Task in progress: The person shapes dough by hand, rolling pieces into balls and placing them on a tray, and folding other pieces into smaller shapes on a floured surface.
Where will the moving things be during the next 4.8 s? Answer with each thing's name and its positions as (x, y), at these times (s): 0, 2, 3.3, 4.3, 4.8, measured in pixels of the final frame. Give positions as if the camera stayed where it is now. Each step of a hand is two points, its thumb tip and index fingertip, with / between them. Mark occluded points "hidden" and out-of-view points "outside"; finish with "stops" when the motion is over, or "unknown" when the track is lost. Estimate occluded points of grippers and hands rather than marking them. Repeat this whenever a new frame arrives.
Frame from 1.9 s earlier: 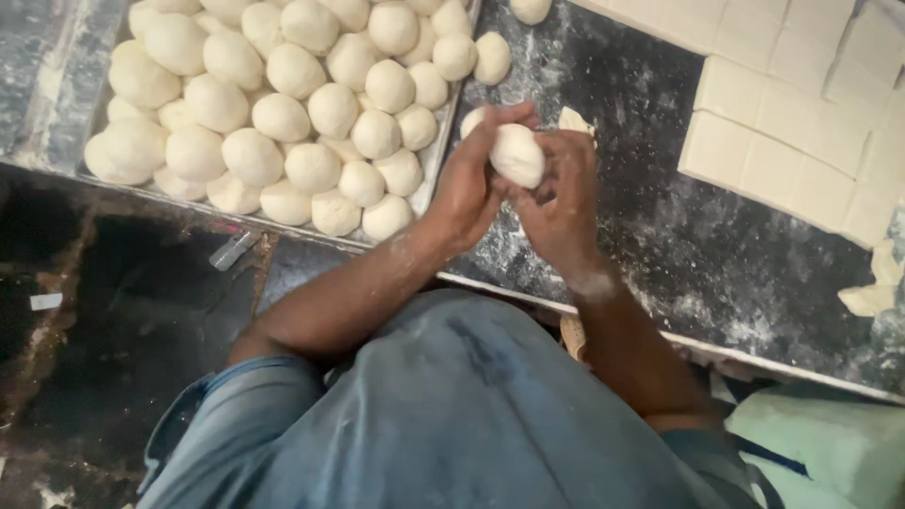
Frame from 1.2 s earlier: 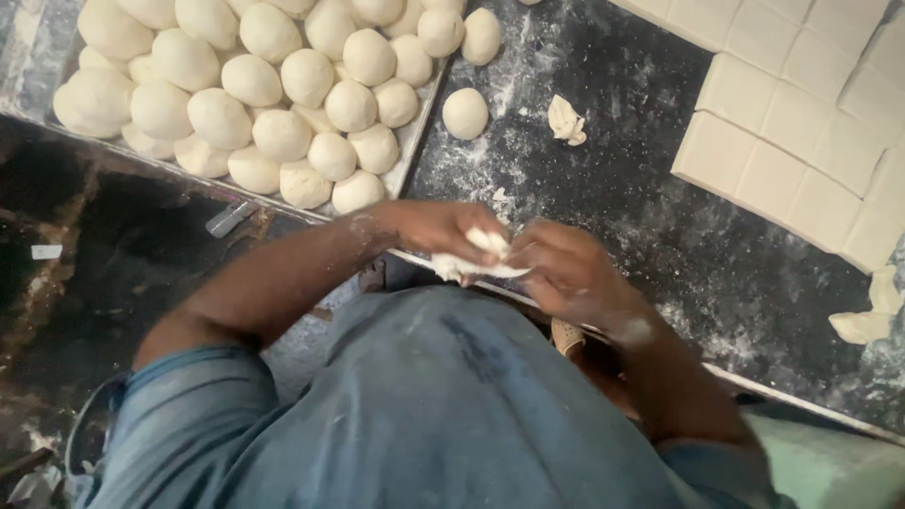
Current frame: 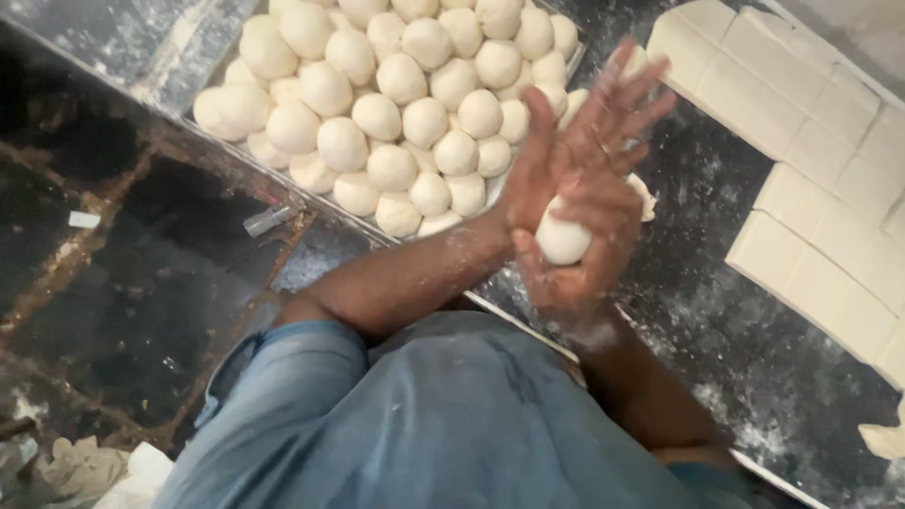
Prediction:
white dough piece: (682, 54) (667, 40) (657, 308) (628, 237) (591, 295)
left hand: (513, 103)/(621, 67) (268, 116)/(302, 130) (698, 295)/(676, 286) (635, 203)/(630, 209) (637, 296)/(629, 302)
right hand: (521, 241)/(554, 212) (678, 44)/(695, 30) (646, 299)/(686, 284) (644, 265)/(670, 239) (623, 297)/(630, 274)

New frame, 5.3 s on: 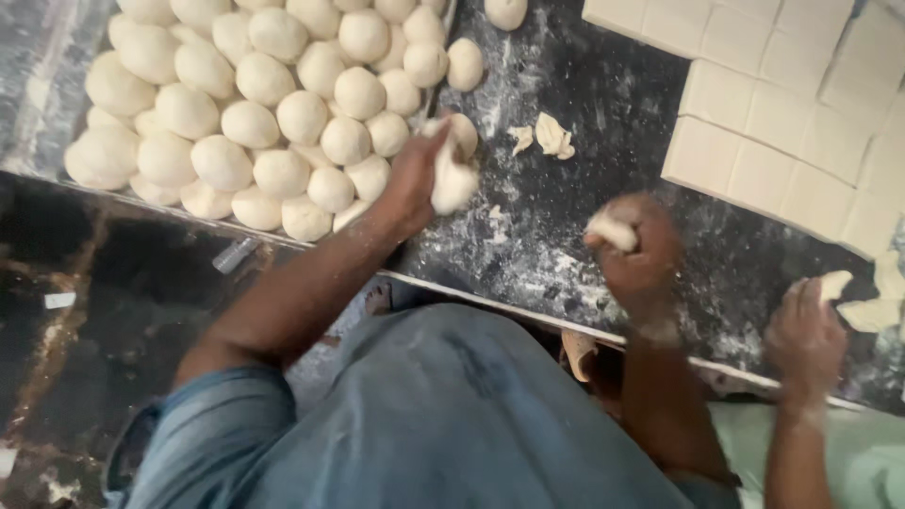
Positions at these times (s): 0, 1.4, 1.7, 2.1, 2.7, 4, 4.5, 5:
white dough piece: (451, 175) (516, 158) (498, 133) (442, 135) (334, 86) hidden hidden hidden
white dough piece: hidden hidden hidden hidden outside outside outside (577, 3)
left hand: (455, 132)/(475, 143) (412, 73)/(546, 47) (369, 73)/(502, 11) (343, 43)/outside (210, 18)/outside (66, 194)/(102, 188) (175, 212)/(216, 212) (403, 194)/(413, 197)
right hand: (566, 225)/(579, 192) (476, 172)/(514, 140) (444, 146)/(481, 117) (391, 142)/(427, 97) (292, 128)/(300, 57) outside outside unknown

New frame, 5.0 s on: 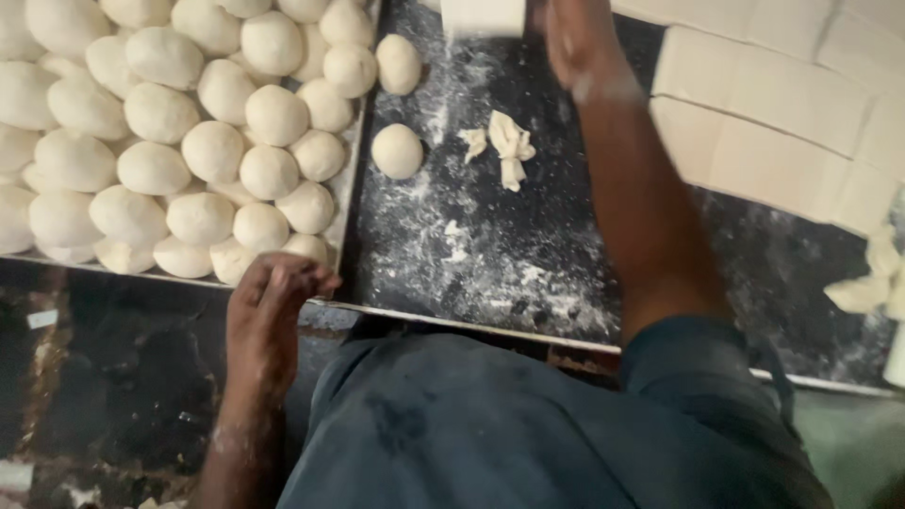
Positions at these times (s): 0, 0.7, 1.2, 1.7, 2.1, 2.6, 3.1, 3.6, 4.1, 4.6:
white dough piece: (490, 15) (487, 174) (515, 181) (565, 240) (605, 257) (505, 213) (506, 232) (477, 323) (464, 295) (475, 260)
left hand: (282, 271)/(303, 266) (343, 284)/(365, 290) (412, 280)/(426, 267) (572, 225)/(566, 194) (600, 219)/(612, 164) (497, 149)/(496, 154) (495, 167)/(504, 194) (503, 265)/(508, 279) (477, 221)/(486, 229) (485, 190)/(476, 195)

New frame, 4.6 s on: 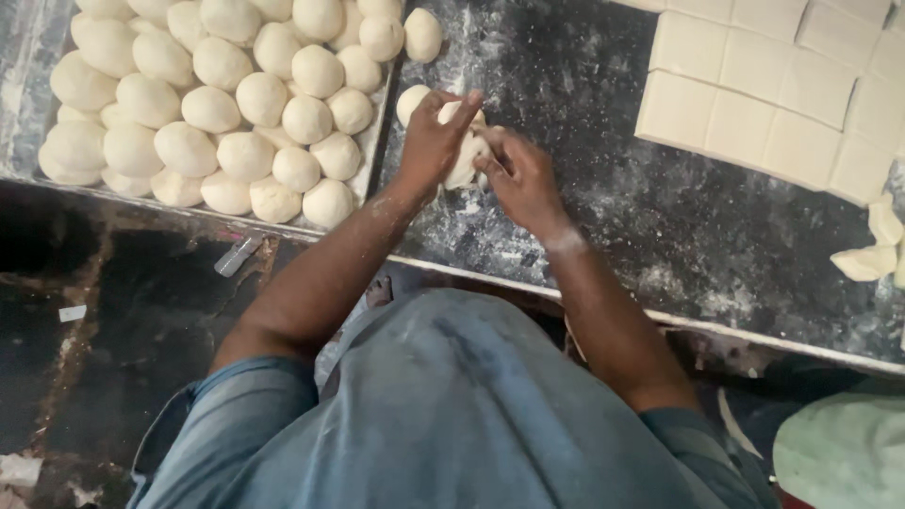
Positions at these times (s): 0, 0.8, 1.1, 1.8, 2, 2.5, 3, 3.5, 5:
white dough piece: (464, 150) (494, 121) (507, 169) (294, 88) (271, 8) (217, 42) outside (176, 93) hidden
left hand: (477, 96)/(471, 110) (478, 111)/(484, 98) (494, 114)/(523, 60) outside outside outside outside (51, 19)/outside (421, 140)/(426, 138)
right hand: (479, 160)/(479, 137) (516, 135)/(504, 100) (518, 126)/(510, 119) (256, 106)/(271, 30) (201, 22)/outside (179, 51)/outside (145, 42)/outside (209, 114)/(149, 62) outside

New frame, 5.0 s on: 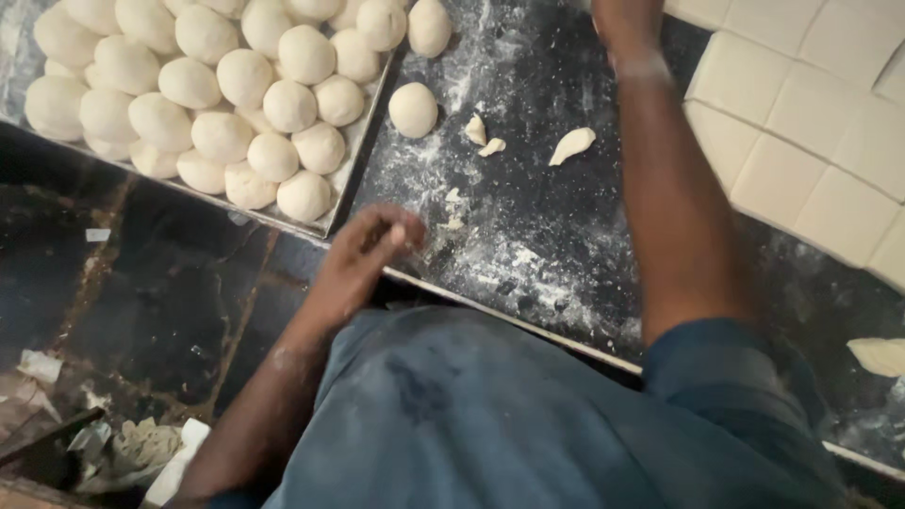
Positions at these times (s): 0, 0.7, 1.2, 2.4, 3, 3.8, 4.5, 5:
white dough piece: hidden (518, 240) (487, 221) (483, 239) (436, 216) (536, 154) (572, 178) (484, 195)
left hand: (406, 226)/(416, 215) (542, 200)/(519, 189) (504, 170)/(512, 195) (486, 239)/(499, 205) (430, 172)/(451, 178) (544, 152)/(536, 107) (413, 99)/(570, 32) (316, 80)/(485, 3)
right hand: (592, 7)/(595, 11) (511, 251)/(525, 235) (511, 204)/(528, 189) (500, 242)/(505, 222) (536, 257)/(547, 260) (554, 166)/(575, 140) (450, 224)/(501, 168) (387, 225)/(423, 185)

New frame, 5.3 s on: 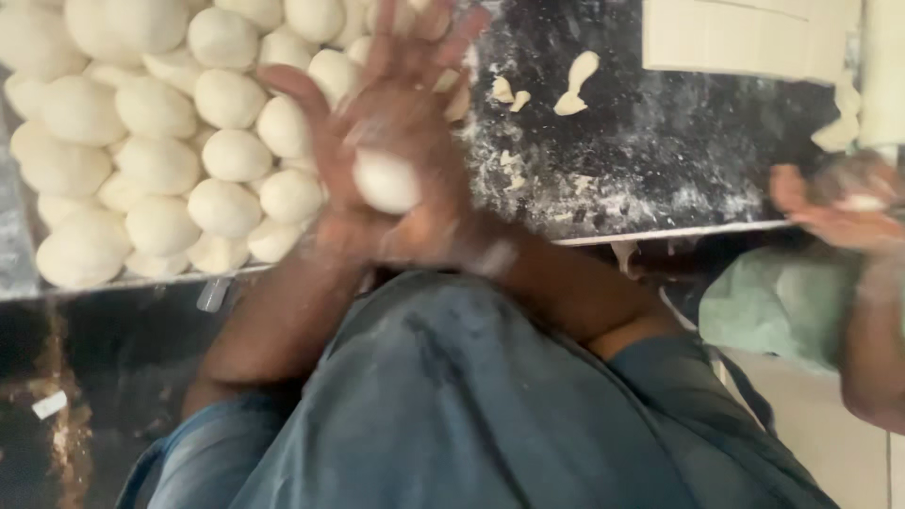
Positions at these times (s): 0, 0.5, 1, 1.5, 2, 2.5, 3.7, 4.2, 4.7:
white dough piece: (386, 181) (503, 96) (545, 63) (410, 86) (384, 122) (355, 93) (411, 80) (395, 151) (375, 107)
left hand: (234, 72)/outside (312, 94)/(374, 94) (348, 95)/(394, 103) (329, 59)/outside (251, 63)/outside (266, 42)/(339, 31) (416, 74)/(409, 34) (291, 67)/outside (230, 62)/outside
right hand: (339, 235)/(356, 182) (488, 96)/(509, 67) (545, 45)/(545, 29) (361, 114)/(369, 43) (344, 152)/(352, 97) (375, 135)/(374, 96) (399, 71)/(395, 38) (368, 161)/(365, 87) (332, 147)/(334, 82)

